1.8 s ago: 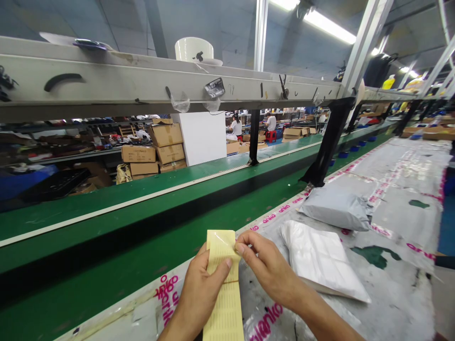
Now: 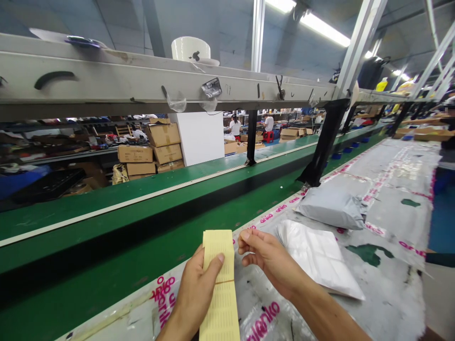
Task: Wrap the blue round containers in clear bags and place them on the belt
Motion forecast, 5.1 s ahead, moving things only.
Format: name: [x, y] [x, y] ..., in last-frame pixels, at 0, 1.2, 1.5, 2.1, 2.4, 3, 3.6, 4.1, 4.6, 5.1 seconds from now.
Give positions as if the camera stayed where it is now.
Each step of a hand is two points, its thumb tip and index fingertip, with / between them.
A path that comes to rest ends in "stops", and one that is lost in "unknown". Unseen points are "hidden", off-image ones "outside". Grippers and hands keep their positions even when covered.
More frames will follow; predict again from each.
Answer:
banded stack of yellow sticker sheets: [220, 287] [235, 295] stops
left hand: [224, 251]/[225, 245] [234, 269]/[235, 255] [232, 254]/[232, 261] [230, 252]/[231, 261] [228, 251]/[229, 263] [228, 250]/[230, 261] [234, 254]/[230, 256] [225, 248]/[229, 262] [225, 249]/[227, 262] [225, 251]/[228, 266]
right hand: [242, 231]/[243, 244] [254, 220]/[252, 230] [239, 232]/[239, 246] [230, 244]/[233, 257] [238, 238]/[233, 246] [231, 253]/[233, 256] [239, 247]/[239, 250] [239, 253]/[232, 262] [237, 256]/[233, 265] [235, 257]/[233, 267]

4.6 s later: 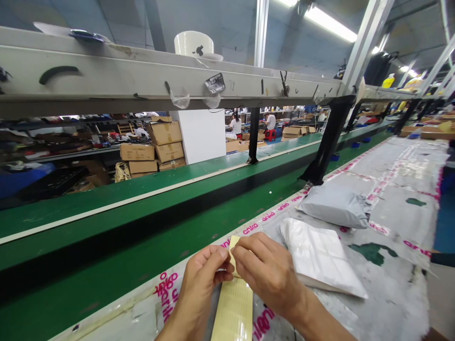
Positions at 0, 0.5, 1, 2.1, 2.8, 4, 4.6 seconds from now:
small clear sticker strip: [230, 251] [230, 252] [245, 231] hidden hidden hidden hidden
left hand: [227, 246]/[229, 259] [228, 247]/[230, 263] [231, 250]/[232, 266] [246, 261]/[241, 277] [253, 276]/[244, 276] [251, 248]/[251, 258] [252, 250]/[253, 258]
right hand: [239, 252]/[236, 262] [238, 253]/[235, 264] [250, 231]/[248, 235] [244, 239]/[241, 240] outside outside outside

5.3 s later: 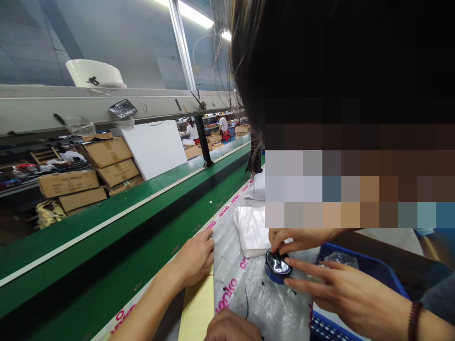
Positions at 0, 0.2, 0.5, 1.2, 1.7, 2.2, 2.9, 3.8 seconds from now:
banded stack of yellow sticker sheets: [200, 295] [200, 295] [200, 295] [200, 295] [200, 295] [200, 295] [213, 305] [216, 301]
left hand: [214, 251]/[213, 256] [214, 250]/[214, 255] [212, 251]/[212, 256] [191, 251]/[193, 255] [199, 270]/[193, 262] [209, 294]/[200, 258] [212, 287]/[212, 298] [218, 294]/[223, 288]
right hand: [317, 307]/[305, 308] [315, 299]/[307, 310] [324, 300]/[305, 313] [317, 292]/[306, 276] [306, 316]/[303, 309] [305, 318]/[306, 309] [313, 285]/[294, 287] [310, 326]/[310, 310]

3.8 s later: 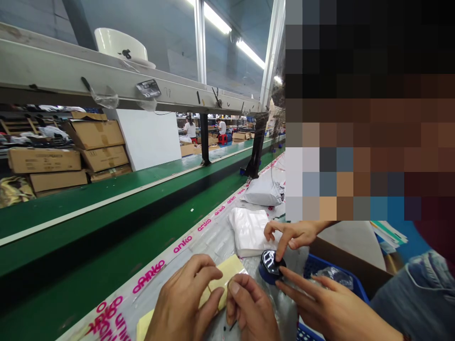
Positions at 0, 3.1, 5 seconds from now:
blue round container with black top: [271, 266] [267, 278] [267, 268]
left hand: [217, 287]/[221, 281] [213, 266]/[206, 269] unknown
right hand: [302, 322]/[304, 306] [268, 294]/[279, 274] [279, 261]/[253, 257]

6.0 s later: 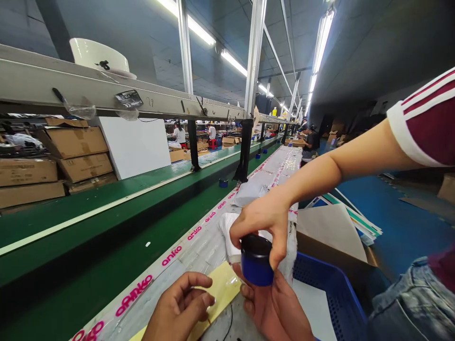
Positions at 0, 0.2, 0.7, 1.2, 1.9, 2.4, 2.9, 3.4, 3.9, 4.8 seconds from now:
blue round container with black top: [257, 260] [247, 320] [229, 336] stops
small clear sticker strip: hidden hidden hidden hidden hidden hidden hidden [176, 240] [176, 240] [179, 250]
left hand: [214, 289]/[210, 287] [209, 294]/[209, 289] [204, 305]/[204, 294] [203, 302]/[203, 293] [195, 286]/[190, 251] [173, 277]/[172, 259] [172, 275]/[173, 254] [173, 281]/[172, 244] [180, 273]/[176, 246] [180, 268]/[178, 247]
right hand: [265, 248]/[241, 256] outside/[228, 315] outside/[219, 314] outside/[222, 315] outside outside [239, 267]/[227, 268] [174, 237]/[175, 239] [176, 241]/[179, 247] [180, 245]/[184, 252]

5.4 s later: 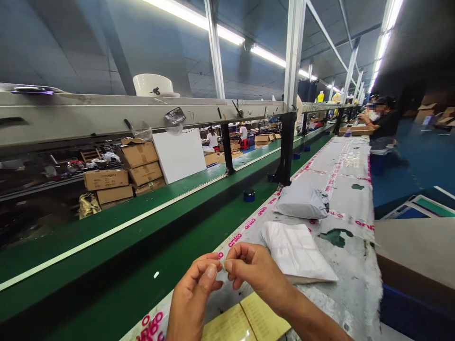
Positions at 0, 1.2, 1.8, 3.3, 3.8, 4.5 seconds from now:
banded stack of yellow sticker sheets: [242, 324] [242, 324] [242, 340] [227, 290] stops
small clear sticker strip: [222, 264] [222, 270] hidden [253, 266] [252, 264] [249, 262]
left hand: [213, 262]/[220, 267] [215, 268]/[221, 272] [238, 298]/[238, 278] [225, 294]/[219, 265] stops
right hand: [224, 265]/[227, 270] [227, 269]/[229, 272] [254, 270]/[256, 274] [255, 258]/[256, 267] [254, 258]/[255, 264] [251, 259]/[255, 264]

